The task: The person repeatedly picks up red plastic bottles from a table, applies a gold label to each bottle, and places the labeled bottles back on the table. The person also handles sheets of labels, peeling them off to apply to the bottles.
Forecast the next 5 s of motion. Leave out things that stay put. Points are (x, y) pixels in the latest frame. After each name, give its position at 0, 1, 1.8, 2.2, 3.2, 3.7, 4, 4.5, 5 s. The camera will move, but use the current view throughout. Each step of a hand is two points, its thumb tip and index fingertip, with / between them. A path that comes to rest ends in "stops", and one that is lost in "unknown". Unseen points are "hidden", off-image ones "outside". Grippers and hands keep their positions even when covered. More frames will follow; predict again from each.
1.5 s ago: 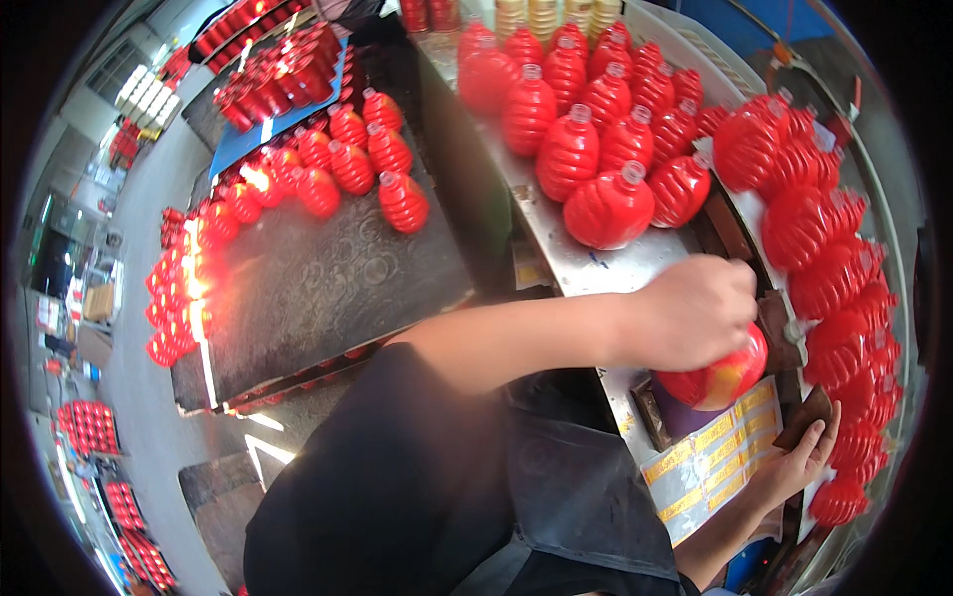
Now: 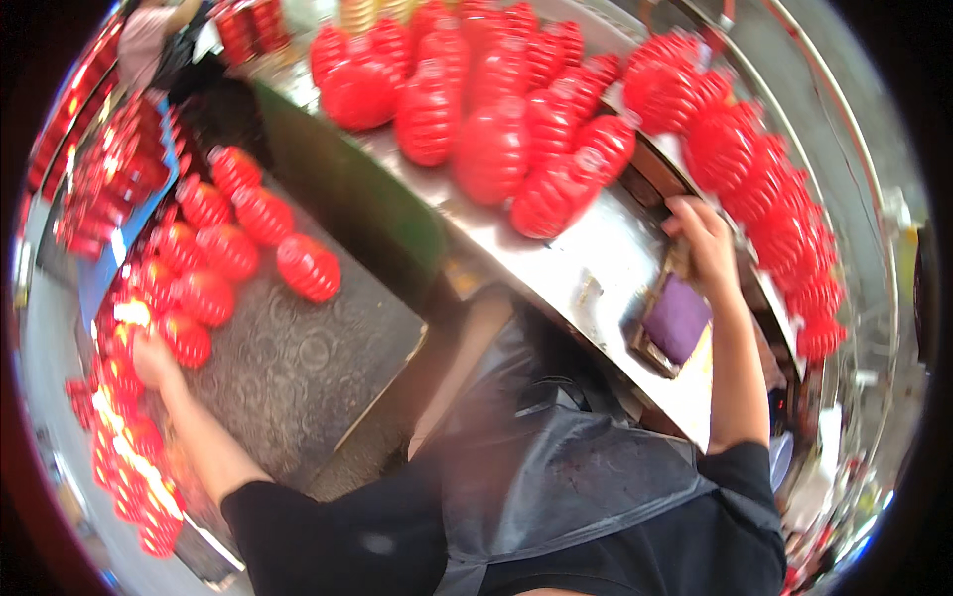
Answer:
red ribbed bottle: (180, 338) hidden hidden hidden hidden hidden (292, 333) stops
red ribbed bottle: hidden (853, 384) (809, 387) (824, 395) (705, 285) (696, 282) (708, 284) (712, 286) (719, 282)
red ribbed bottle: (552, 198) (594, 147) (611, 155) stops
flat brown scraper: (677, 223) (835, 439) (826, 430) (822, 425) (740, 388) (730, 416) (724, 433) (733, 388) (739, 333)
gold label with characters: hidden (701, 405) (701, 405) (701, 405) (701, 405) (687, 414) (704, 392) (724, 278) (723, 288)
left hand: (150, 326)/(143, 332) (601, 140)/(590, 97) (606, 156)/(604, 123) (689, 244)/(704, 238) (722, 268)/(708, 238) (708, 244)/(697, 237) (716, 287)/(700, 237) (725, 271)/(710, 237) (718, 307)/(709, 236)
right hand: (679, 205)/(671, 203) (858, 420)/(849, 422) (806, 407)/(805, 415) (835, 413)/(828, 416) (750, 337)/(743, 340) (673, 441)/(683, 429) (721, 384)/(712, 389) (722, 317)/(725, 294) (733, 290)/(740, 267)

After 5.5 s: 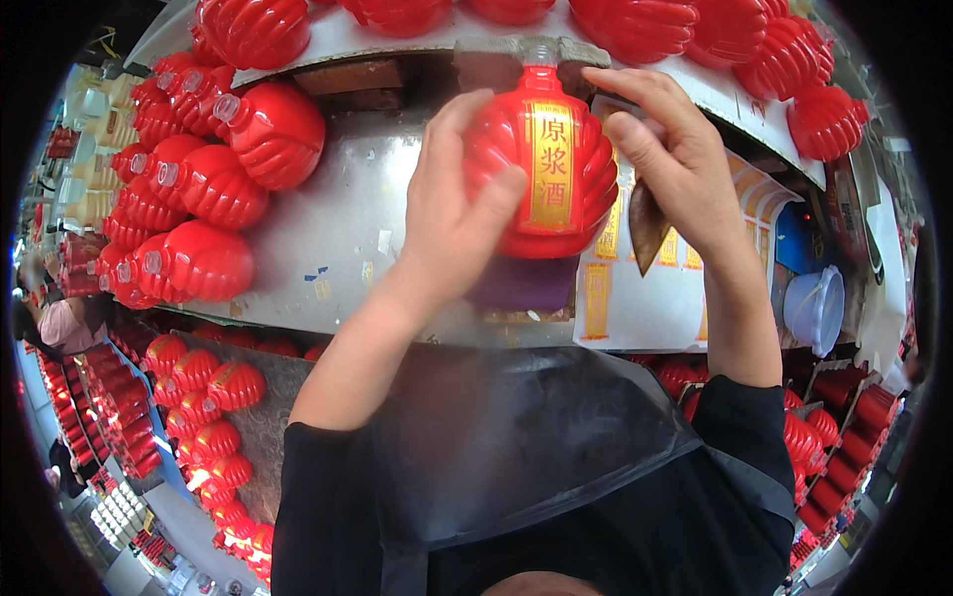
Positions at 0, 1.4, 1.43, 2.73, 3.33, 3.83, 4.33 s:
flat brown scraper: (646, 223) (639, 246) (638, 242) (630, 283) (594, 153) (563, 201) (582, 105)
gold label with characters: (551, 164) (550, 162) (550, 161) (549, 161) (550, 161) (548, 157) (553, 184)
left hand: (531, 178)/(483, 100) (540, 188)/(499, 103) (545, 195)/(497, 103) (547, 207)/(492, 95) (533, 194)/(492, 99) (519, 160)/(495, 89) (564, 164)/(515, 64)
right hand: (602, 133)/(587, 78) (594, 147)/(585, 96) (593, 146)/(584, 97) (572, 216)/(599, 116) (613, 164)/(616, 133) (583, 205)/(579, 172) (594, 91)/(578, 44)

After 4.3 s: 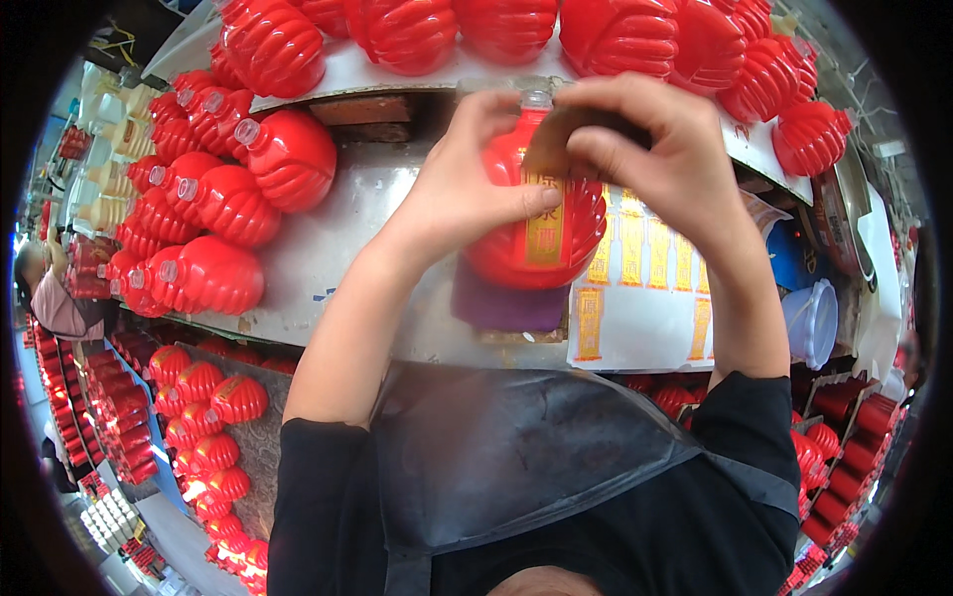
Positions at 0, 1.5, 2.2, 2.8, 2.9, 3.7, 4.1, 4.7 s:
red ribbed bottle: (536, 206) (540, 225) (541, 224) (531, 209) (526, 201) (534, 192) stops
flat brown scraper: (569, 140) (608, 274) (624, 166) (564, 188) (537, 259) (562, 112) (564, 108) (532, 281)
gold label with characters: (545, 213) (547, 244) (548, 245) (539, 210) (536, 191) (542, 192) (546, 197) (538, 194)
left hand: (554, 195)/(511, 101) (547, 210)/(519, 112) (548, 160)/(538, 115) (488, 114)/(505, 105) (485, 116)/(500, 111) (525, 216)/(471, 139) (530, 219)/(475, 131) (517, 122)/(514, 125)
right hand: (580, 127)/(565, 84) (556, 191)/(555, 160) (633, 148)/(612, 126) (584, 233)/(569, 220) (566, 281)/(548, 276) (569, 112)/(562, 77) (563, 99)/(551, 67) (569, 292)/(551, 279)

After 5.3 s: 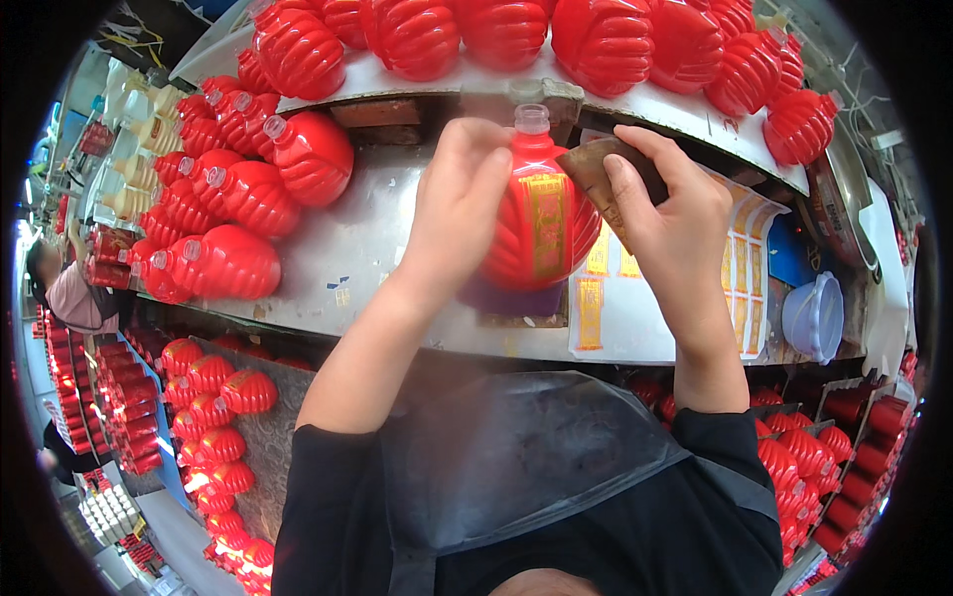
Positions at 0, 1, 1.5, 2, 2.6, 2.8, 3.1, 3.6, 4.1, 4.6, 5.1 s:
red ribbed bottle: (533, 209) (509, 208) (265, 464) (249, 508) (242, 494) (232, 500) stops
red ribbed bottle: (603, 42) (603, 42) (603, 42) (603, 42) (603, 42) (603, 42) (603, 42) (601, 31) (869, 160) (834, 177) (827, 173)
flat brown scraper: (603, 173) (578, 244) (555, 111) (600, 56) (671, 58) (617, 83) (608, 73) (653, 35) (909, 241) hidden hidden
gold label with characters: (546, 223) (515, 205) hidden hidden hidden hidden hidden hidden hidden hidden hidden
left hand: (503, 149)/(505, 134) (478, 183)/(455, 184) (239, 464)/(245, 473) (235, 514)/(240, 519) (225, 498)/(228, 500) (216, 501)/(216, 507) (193, 459)/(188, 455) (200, 380)/(197, 370) (309, 233)/(314, 226) (378, 236)/(384, 231) (391, 229)/(398, 223)
right hand: (614, 159)/(618, 134) (582, 246)/(583, 233) (564, 102)/(544, 68) (603, 45)/(587, 35) (674, 46)/(661, 38) (631, 59)/(606, 51) (568, 21)/(566, 44) outside unknown

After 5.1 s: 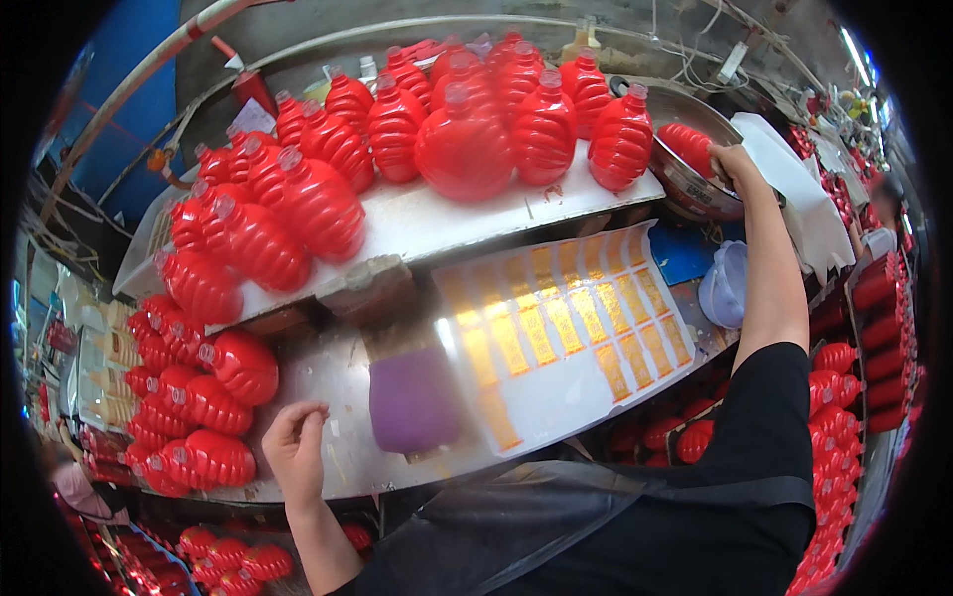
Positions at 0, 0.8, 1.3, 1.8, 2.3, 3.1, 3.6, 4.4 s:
red ribbed bottle: (688, 149) (506, 295) (404, 349) stops
flat brown scraper: hidden (653, 292) (602, 320) (550, 347) (499, 370) (457, 377) (470, 362) (480, 406)
gold label with characters: (499, 419) (499, 419) (499, 419) (530, 423) (408, 310) (398, 352) (398, 348) (399, 343)
left hand: (314, 413)/(317, 406) (469, 388)/(470, 334) (388, 336)/(373, 299) (429, 401)/(345, 333) (413, 396)/(341, 337) (419, 378)/(351, 325) (386, 365)/(350, 324) (401, 357)/(359, 319)
right hand: (706, 148)/(713, 161) (562, 215)/(572, 215) (520, 436)/(508, 417) (549, 439)/(543, 429) (428, 326)/(433, 317) (412, 339)/(390, 309) (413, 317)/(393, 278) (421, 363)/(416, 290)

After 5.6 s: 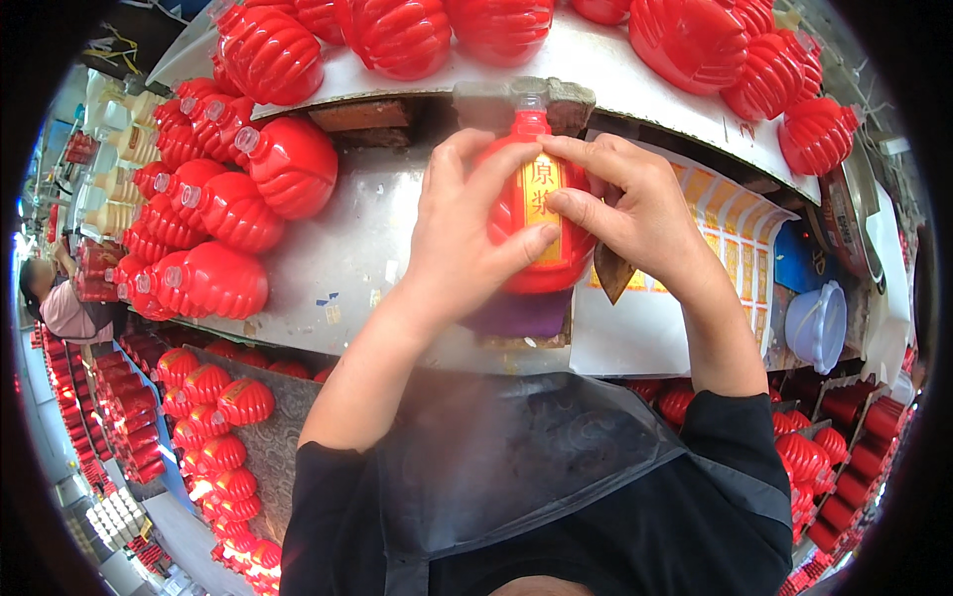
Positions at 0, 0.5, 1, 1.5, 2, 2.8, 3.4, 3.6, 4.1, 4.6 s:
red ribbed bottle: (536, 209) (537, 210) (533, 204) (533, 206) (532, 208) (545, 238) (530, 210) (528, 206) (530, 203) (532, 199)
flat brown scraper: (614, 265) (592, 141) (540, 276) (556, 113) (564, 109) (576, 175) (524, 328) (549, 243) (596, 310) (588, 306)
gold label with characters: (542, 206) (543, 200) (541, 194) (541, 203) (541, 205) (548, 263) (538, 207) (535, 200) stops
left hand: (552, 232)/(527, 147) (547, 220)/(497, 129) (506, 204)/(475, 136) (533, 235)/(474, 136) (533, 140)/(513, 130) (558, 239)/(513, 158) (519, 124)/(509, 136) (499, 116)/(503, 131) (520, 223)/(469, 161) (530, 236)/(478, 167)
right hand: (568, 197)/(551, 149) (586, 165)/(567, 139) (567, 300)/(557, 294) (561, 114)/(556, 78) (567, 112)/(561, 88) (584, 184)/(577, 135) (564, 312)/(556, 320) (582, 265)/(578, 263) (583, 231)/(598, 169) (565, 237)/(584, 162)

